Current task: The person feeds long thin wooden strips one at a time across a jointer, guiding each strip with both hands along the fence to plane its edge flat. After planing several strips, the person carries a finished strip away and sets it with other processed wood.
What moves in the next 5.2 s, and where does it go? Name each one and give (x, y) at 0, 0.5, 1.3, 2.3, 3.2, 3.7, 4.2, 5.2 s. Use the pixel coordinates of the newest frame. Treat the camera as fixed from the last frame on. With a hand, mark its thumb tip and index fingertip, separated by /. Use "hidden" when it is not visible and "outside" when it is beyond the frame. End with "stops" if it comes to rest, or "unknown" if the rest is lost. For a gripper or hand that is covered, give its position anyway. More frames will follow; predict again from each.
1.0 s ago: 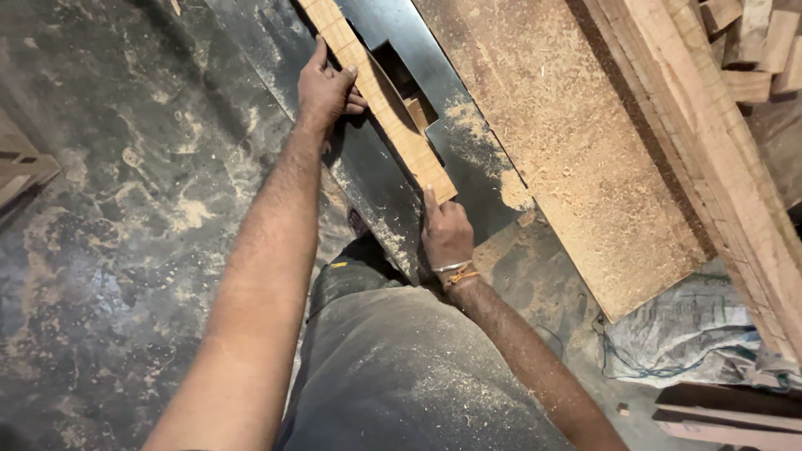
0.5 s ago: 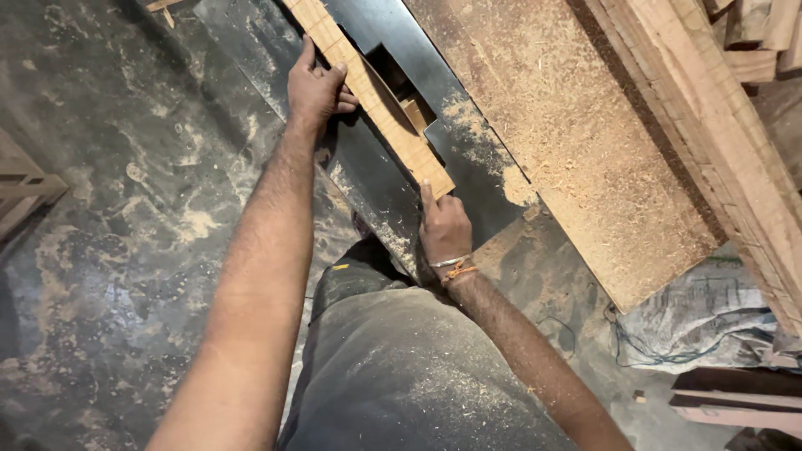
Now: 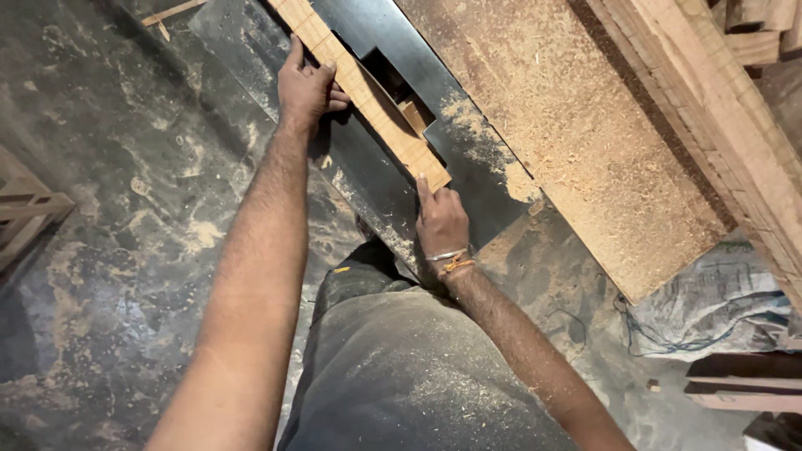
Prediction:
long thin wooden strip: (357, 85) (350, 77) (352, 84) (334, 64) (288, 32) outside outside outside
left hand: (335, 60)/(292, 30) (389, 138)/(348, 105) (386, 134)/(347, 105) (358, 97)/(318, 69) (311, 79)/(320, 91) (303, 63)/(317, 84) (168, 33)/(214, 47) outside
right hand: (427, 207)/(420, 175) (425, 202)/(420, 173) (426, 177)/(414, 197) (396, 141)/(386, 166) (346, 146)/(347, 170) (348, 129)/(347, 148) (214, 100)/(234, 133) outside

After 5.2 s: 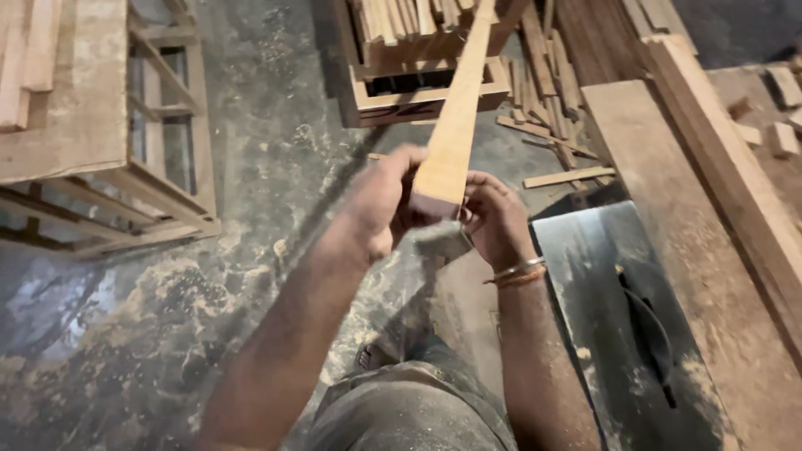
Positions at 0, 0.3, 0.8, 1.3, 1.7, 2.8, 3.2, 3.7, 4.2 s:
long thin wooden strip: (462, 100) (455, 98) (425, 101) (386, 120) (345, 58) (63, 4) outside (59, 10) (59, 10)
left hand: (420, 149)/(450, 162) (406, 135)/(433, 152) (370, 147)/(394, 164) (343, 261)/(328, 252) (296, 226)/(283, 222) (91, 142)/(76, 148) (79, 117)/(59, 96) (100, 138)/(92, 120) (220, 248)/(226, 223)
right hand: (473, 180)/(455, 178) (472, 108)/(434, 110) (436, 89)/(408, 94) (363, 175)/(351, 180) (327, 146)/(319, 154) (65, 66)/(84, 57) (71, 96)/(75, 90) (97, 129)/(105, 123) (216, 225)/(221, 220)

